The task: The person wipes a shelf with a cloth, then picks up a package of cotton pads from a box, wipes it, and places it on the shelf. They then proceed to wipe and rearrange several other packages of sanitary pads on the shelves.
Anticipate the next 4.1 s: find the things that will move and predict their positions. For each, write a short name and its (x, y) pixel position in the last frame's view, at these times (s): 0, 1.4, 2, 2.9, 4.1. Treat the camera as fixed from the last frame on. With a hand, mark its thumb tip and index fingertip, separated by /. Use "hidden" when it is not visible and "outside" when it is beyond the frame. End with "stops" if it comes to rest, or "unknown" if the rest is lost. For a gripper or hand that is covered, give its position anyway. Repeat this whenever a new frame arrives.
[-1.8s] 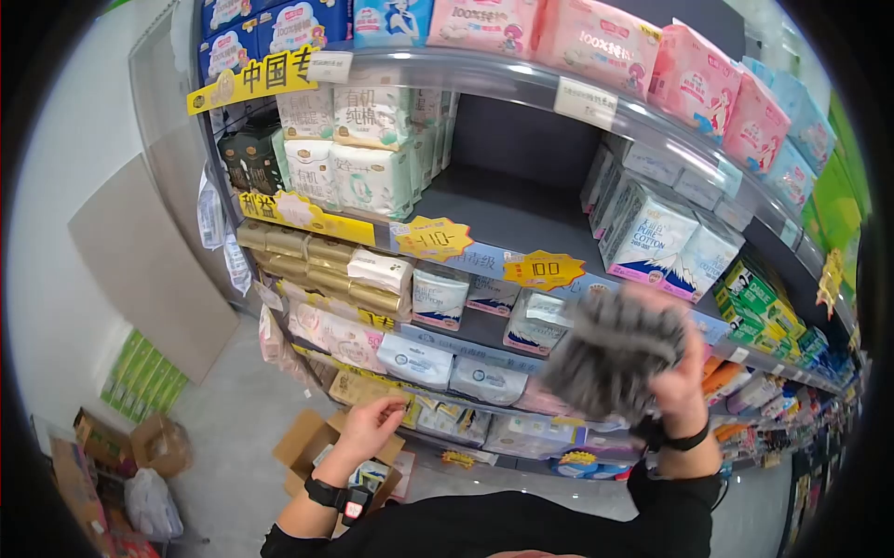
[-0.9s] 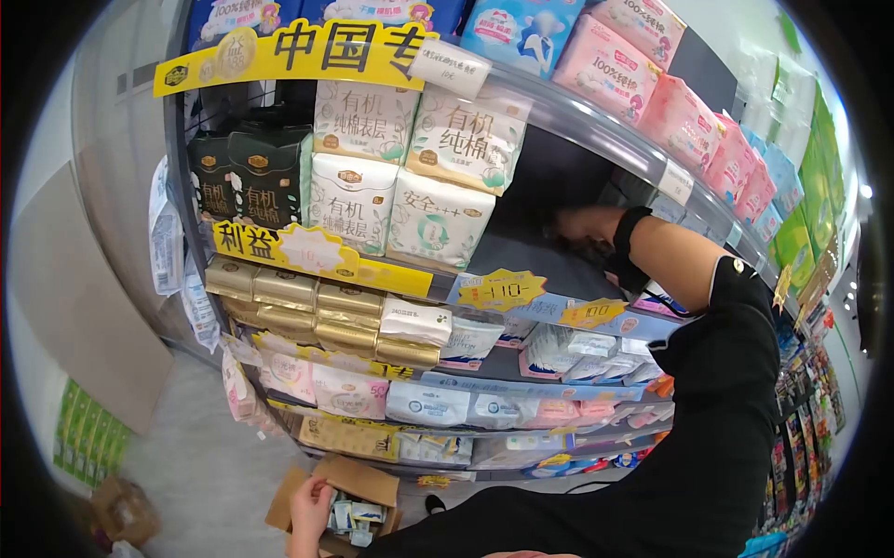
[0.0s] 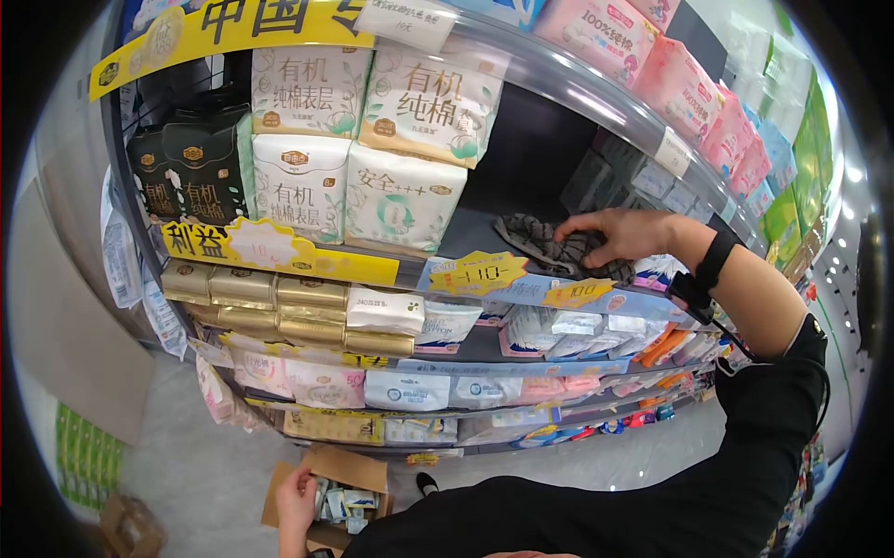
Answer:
gray checked cloth: (556, 247) (504, 186) (588, 247) (486, 207) (542, 205)
left hand: (314, 481)/(310, 471) (312, 514)/(306, 506) (308, 516)/(301, 505) (307, 511)/(299, 499) (321, 522)/(313, 512)
right hand: (587, 270)/(554, 246) (492, 194)/(480, 188) (566, 237)/(589, 241) (481, 205)/(452, 193) (531, 198)/(533, 205)

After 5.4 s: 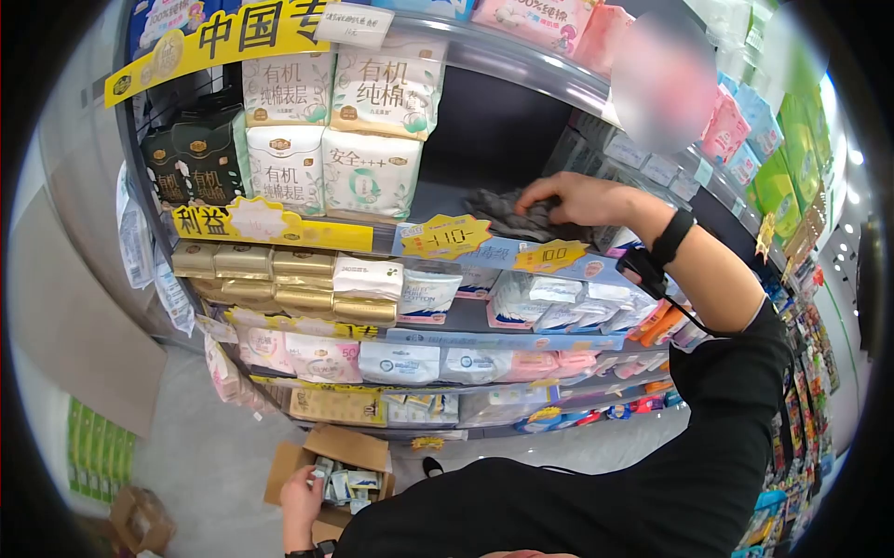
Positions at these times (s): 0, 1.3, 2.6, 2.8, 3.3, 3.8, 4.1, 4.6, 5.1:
gray checked cloth: (520, 218) (378, 259) (666, 309) (679, 305) (671, 299) (641, 316) (608, 322) (634, 329) (658, 329)
left hand: (321, 482)/(314, 471) (309, 515)/(300, 504) (434, 473)/(426, 461) (446, 478)/(437, 466) (454, 484)/(441, 472) (373, 500)/(365, 485) (347, 502)/(340, 488) (386, 492)/(380, 477) (417, 491)/(408, 477)
right hand: (550, 223)/(519, 215) (399, 286)/(371, 266) (682, 311)/(680, 296) (697, 305)/(694, 288) (686, 293)/(691, 277) (646, 324)/(664, 302) (625, 301)/(639, 256) (646, 319)/(669, 261) (670, 321)/(683, 268)

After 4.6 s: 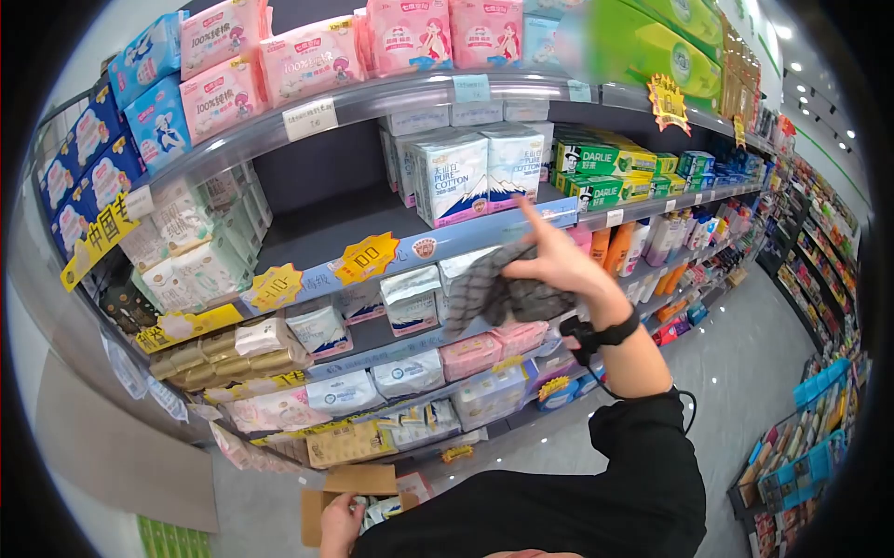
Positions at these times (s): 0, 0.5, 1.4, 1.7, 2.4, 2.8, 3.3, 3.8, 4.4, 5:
gray checked cloth: (503, 289) (560, 271) (358, 434) (371, 408) (321, 146) (303, 151) (276, 160) (345, 126) (291, 159) (235, 201)
left hand: (362, 508)/(354, 496) (384, 502)/(375, 491) (363, 443)/(362, 429) (353, 472)/(361, 452) (302, 494)/(302, 487) (310, 480)/(310, 475) (287, 496)/(288, 491) (290, 499)/(288, 494) (286, 528)/(284, 523) (291, 527)/(286, 519)
right hand: (508, 273)/(520, 197) (569, 257)/(561, 192) (369, 465)/(343, 407) (385, 422)/(359, 367) (320, 128)/(323, 132) (301, 135)/(303, 133) (248, 135)/(237, 139) (328, 87)/(314, 92) (341, 90)/(328, 88) (223, 163)/(210, 170)

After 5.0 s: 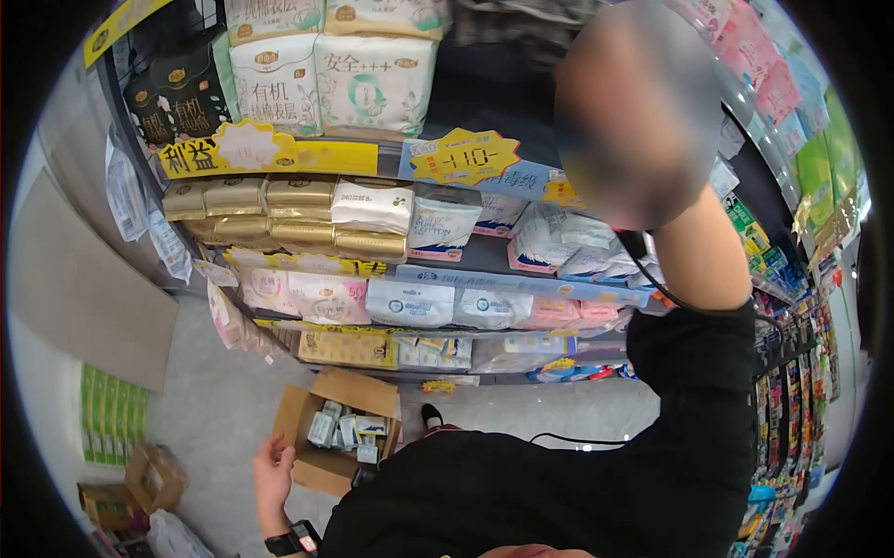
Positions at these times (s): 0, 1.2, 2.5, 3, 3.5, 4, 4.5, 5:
gray checked cloth: (514, 24) (528, 31) (758, 125) (726, 97) (785, 181) outside outside (687, 278)
left hand: (290, 449)/(282, 435) (292, 458)/(281, 446) (309, 442)/(297, 427) (322, 445)/(314, 427) (370, 433)/(362, 424) (352, 462)/(335, 452) (315, 480)/(304, 466) (315, 363)/(312, 343)
right hand: outside (585, 18)/outside (751, 129)/(777, 115) (725, 124)/(743, 84) (782, 187)/(797, 176) (622, 11)/outside (595, 11)/outside (694, 294)/(710, 243)

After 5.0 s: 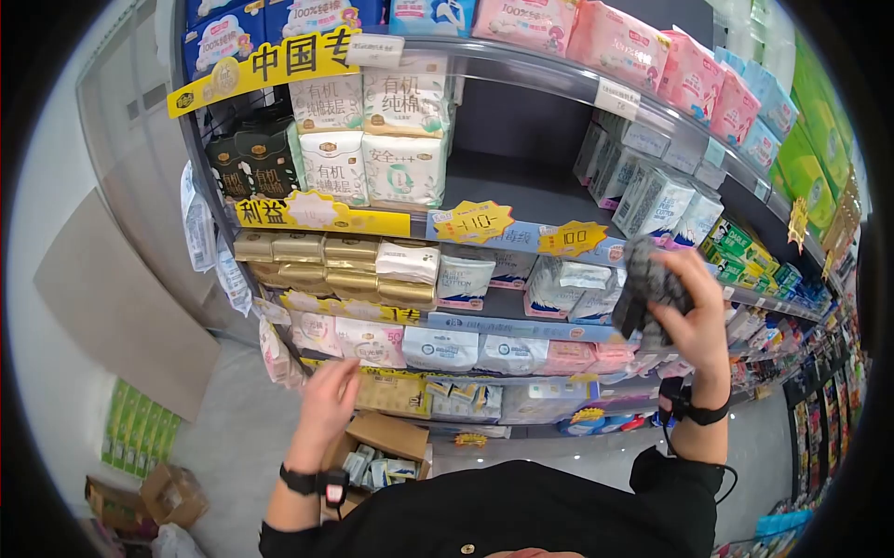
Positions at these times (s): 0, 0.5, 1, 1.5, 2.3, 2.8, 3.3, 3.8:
gray checked cloth: (647, 293) (647, 344) (658, 350) (662, 358) (658, 369) (666, 373) (662, 362) (548, 156)
left hand: (356, 381)/(355, 364) (497, 244)/(504, 191) (507, 229)/(530, 185) (470, 213)/(488, 201) (571, 232)/(591, 219) (583, 227)/(600, 223) (517, 258)/(536, 237) (331, 431)/(331, 424)
right hand: (658, 306)/(661, 260) (653, 363)/(654, 328) (663, 362)/(667, 329) (668, 372)/(671, 338) (664, 382)/(671, 349) (669, 385)/(676, 353) (668, 375)/(672, 338) (546, 151)/(539, 115)

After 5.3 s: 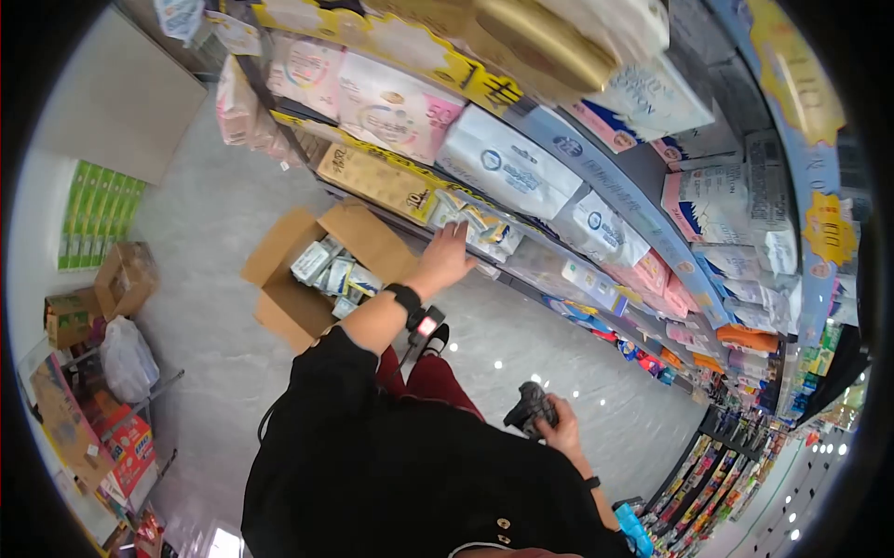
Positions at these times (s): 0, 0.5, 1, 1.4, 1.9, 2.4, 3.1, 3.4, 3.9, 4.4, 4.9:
gray checked cloth: (531, 409) (562, 415) (536, 366) (580, 338) (602, 356) (628, 446) (634, 440) (653, 355) (638, 385) (644, 354) (714, 383)
white, blue and yellow cotton pad package: (454, 206) (482, 228) (509, 390) (524, 380) (545, 367) (547, 388) (568, 463) (632, 447) (630, 452) (620, 382) (612, 368)
left hand: (473, 258)/(469, 230) (485, 245)/(470, 211) (515, 388)/(511, 338) (518, 418)/(487, 342) (559, 398)/(547, 309) (577, 392)/(603, 346) (601, 460)/(634, 382) (599, 490)/(658, 406) (611, 481)/(654, 390) (564, 435)/(608, 362) (624, 424)/(640, 348)
right hand: (539, 421)/(548, 397) (569, 425)/(576, 406) (530, 382)/(546, 351) (602, 340)/(579, 310) (584, 378)/(614, 334) (579, 465)/(651, 454) (622, 451)/(663, 415) (683, 348)/(675, 320) (652, 365)/(633, 332) (663, 349)/(641, 325) (724, 400)/(720, 350)

